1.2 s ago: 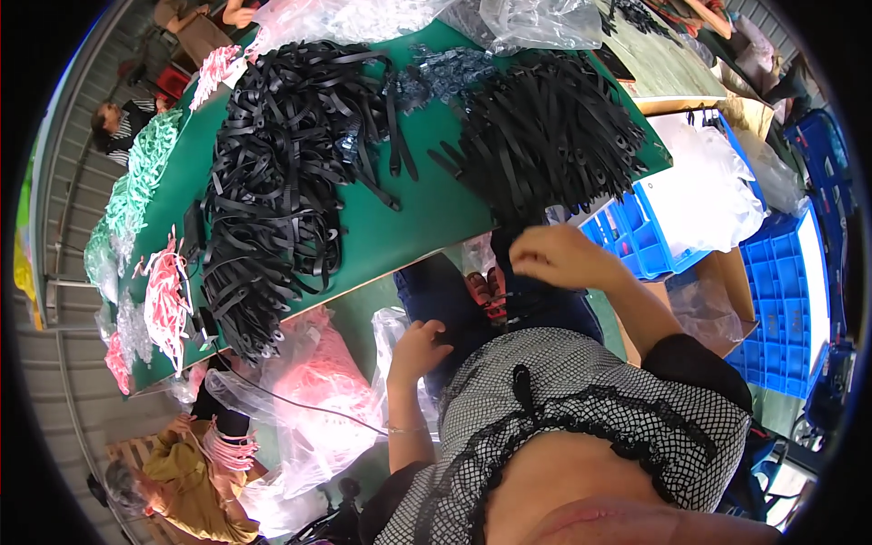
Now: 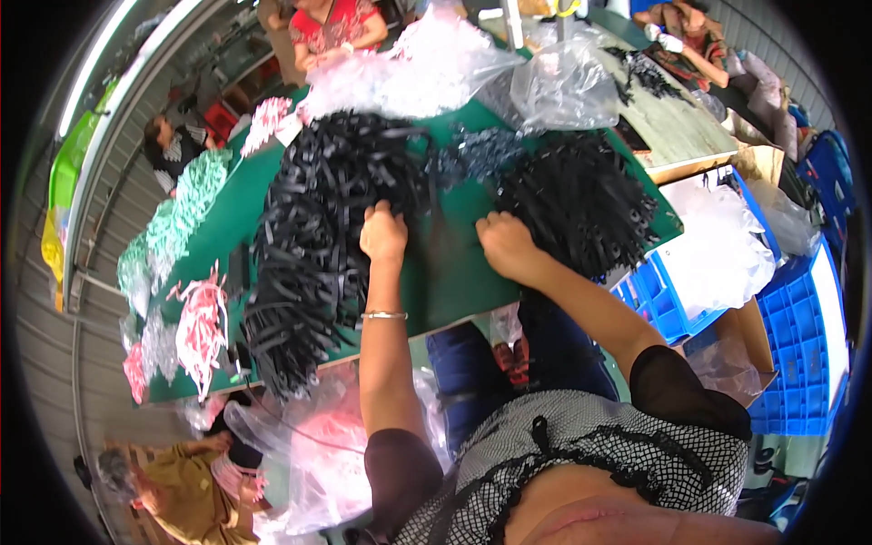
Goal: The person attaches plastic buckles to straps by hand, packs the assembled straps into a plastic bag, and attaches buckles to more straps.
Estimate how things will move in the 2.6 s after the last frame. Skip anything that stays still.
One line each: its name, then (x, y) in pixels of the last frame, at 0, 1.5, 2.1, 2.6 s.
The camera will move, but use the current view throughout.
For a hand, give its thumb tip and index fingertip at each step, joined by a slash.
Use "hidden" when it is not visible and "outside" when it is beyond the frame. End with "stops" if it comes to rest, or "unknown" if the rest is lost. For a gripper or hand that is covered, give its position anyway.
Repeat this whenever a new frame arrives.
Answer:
black strap: hidden (502, 215) (506, 296) (472, 326)
small translucent plastic buckle: hidden (508, 283) (485, 322) (449, 332)
left hand: (399, 216)/(386, 206) (497, 296)/(502, 286) (464, 319)/(483, 322) (427, 332)/(447, 339)
right hand: (491, 242)/(487, 233) (509, 209)/(494, 206) (498, 318)/(486, 302) (473, 335)/(460, 320)

